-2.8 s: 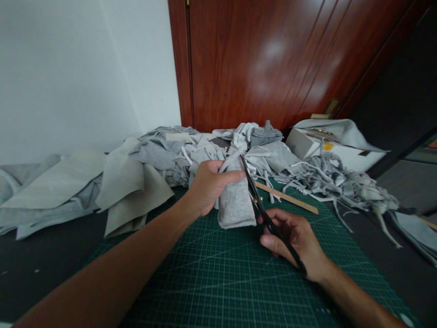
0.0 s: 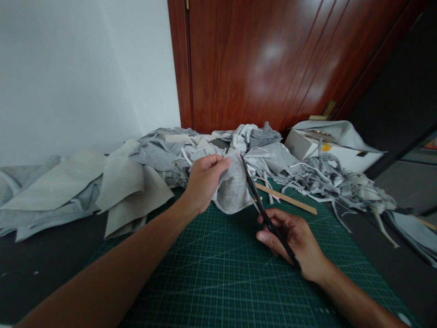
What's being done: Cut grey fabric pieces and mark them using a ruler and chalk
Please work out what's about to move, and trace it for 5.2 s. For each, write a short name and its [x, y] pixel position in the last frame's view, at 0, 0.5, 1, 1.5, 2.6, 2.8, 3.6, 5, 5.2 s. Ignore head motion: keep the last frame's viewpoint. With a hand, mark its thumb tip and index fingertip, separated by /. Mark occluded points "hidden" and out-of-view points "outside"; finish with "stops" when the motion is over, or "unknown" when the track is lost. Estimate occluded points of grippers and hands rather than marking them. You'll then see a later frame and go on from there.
small grey fabric piece: [232, 186] [235, 192] [236, 197] [235, 197] [234, 198] [232, 198] [232, 202] stops
left hand: [235, 161]/[226, 171] [243, 169]/[238, 169] [248, 177]/[242, 176] [236, 158]/[236, 169] [238, 167]/[233, 169] [233, 160]/[231, 166] [241, 168]/[234, 175] [234, 162]/[234, 175] [235, 162]/[235, 177]
right hand: [251, 240]/[260, 230] [250, 243]/[260, 232] [251, 248]/[258, 230] [249, 246]/[257, 235] [249, 247]/[258, 236] stops

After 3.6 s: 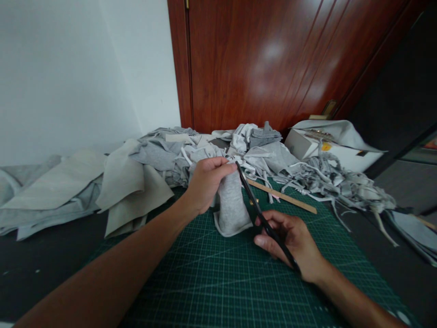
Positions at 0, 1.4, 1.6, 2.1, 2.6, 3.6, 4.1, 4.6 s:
black tailor scissors: [259, 214] [260, 214] [260, 214] [259, 213] [258, 211] [267, 203] [289, 185] [300, 184]
small grey fabric piece: [231, 201] [232, 202] [232, 203] [233, 203] [233, 202] [235, 208] [248, 230] [243, 215]
left hand: [240, 168]/[234, 174] [234, 161]/[234, 175] [235, 162]/[234, 176] [235, 162]/[235, 176] [235, 162]/[235, 176] [244, 169]/[242, 184] [270, 206]/[262, 223] [248, 191]/[245, 193]
right hand: [249, 248]/[258, 234] [251, 247]/[256, 230] [250, 248]/[255, 230] [248, 244]/[255, 232] [247, 244]/[254, 231] [254, 226]/[262, 218] [264, 214]/[278, 198] [274, 204]/[286, 195]

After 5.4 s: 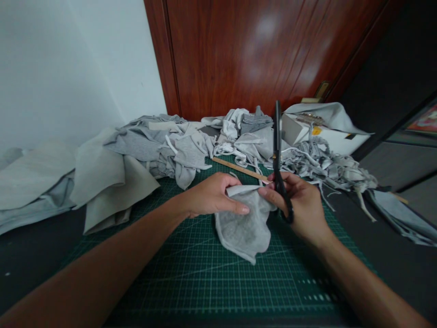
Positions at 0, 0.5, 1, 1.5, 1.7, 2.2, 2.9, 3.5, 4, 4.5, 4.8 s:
black tailor scissors: [278, 170] [277, 171] [265, 179] [271, 176] [269, 177] [270, 176] [263, 179] [268, 176] [266, 176] [253, 190] [247, 195]
small grey fabric piece: [244, 221] [242, 196] [238, 201] [241, 207] [240, 208] [237, 197] [236, 193] [238, 194] [237, 196] [217, 176] [212, 172]
left hand: [252, 212]/[247, 201] [242, 186]/[244, 176] [256, 187]/[256, 182] [258, 208]/[257, 195] [251, 207]/[256, 194] [261, 202]/[261, 189] [260, 193]/[254, 182] [262, 189]/[255, 181] [261, 195]/[255, 186] [235, 151]/[221, 149] [227, 141]/[211, 142]
right hand: [255, 196]/[267, 182] [260, 187]/[266, 184] [246, 208]/[258, 190] [256, 194]/[261, 187] [255, 195]/[261, 187] [250, 198]/[262, 186] [244, 208]/[258, 189] [246, 203]/[259, 187] [248, 202]/[258, 187] [240, 222]/[247, 203] [234, 228]/[243, 209]

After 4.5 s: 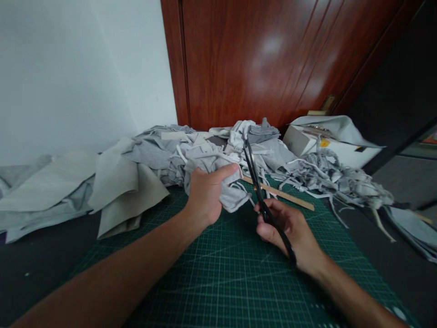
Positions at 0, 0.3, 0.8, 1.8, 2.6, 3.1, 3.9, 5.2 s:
black tailor scissors: [262, 202] [257, 207] [254, 208] [256, 210] [255, 211] stops
small grey fabric piece: [227, 187] [223, 183] [221, 182] [222, 184] [218, 183] stops
left hand: [245, 164]/[232, 161] [238, 155]/[223, 155] [236, 154]/[221, 153] [243, 162]/[228, 152] [231, 152]/[225, 156] [231, 157]/[222, 161] [230, 151]/[221, 151] [231, 155]/[223, 149]
right hand: [250, 234]/[256, 215] [244, 240]/[252, 220] [242, 241]/[250, 222] [244, 243]/[253, 227] [244, 248]/[251, 228] stops

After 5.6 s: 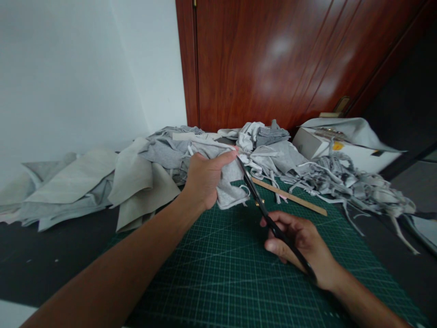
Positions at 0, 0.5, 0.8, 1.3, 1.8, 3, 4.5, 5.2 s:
left hand: [248, 152]/[237, 149] [249, 150]/[234, 151] [249, 149]/[234, 150] [249, 147]/[235, 148] [247, 148]/[235, 147] [243, 148]/[235, 145] [245, 161]/[226, 147] [244, 166]/[228, 149]

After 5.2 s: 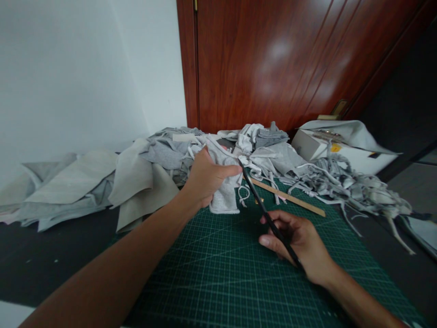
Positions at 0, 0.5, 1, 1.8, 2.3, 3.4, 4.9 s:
left hand: [244, 167]/[228, 150] [246, 167]/[228, 150] [237, 161]/[233, 152] [239, 153]/[233, 154] [238, 153]/[232, 161] [242, 166]/[237, 157] [239, 154]/[230, 161]

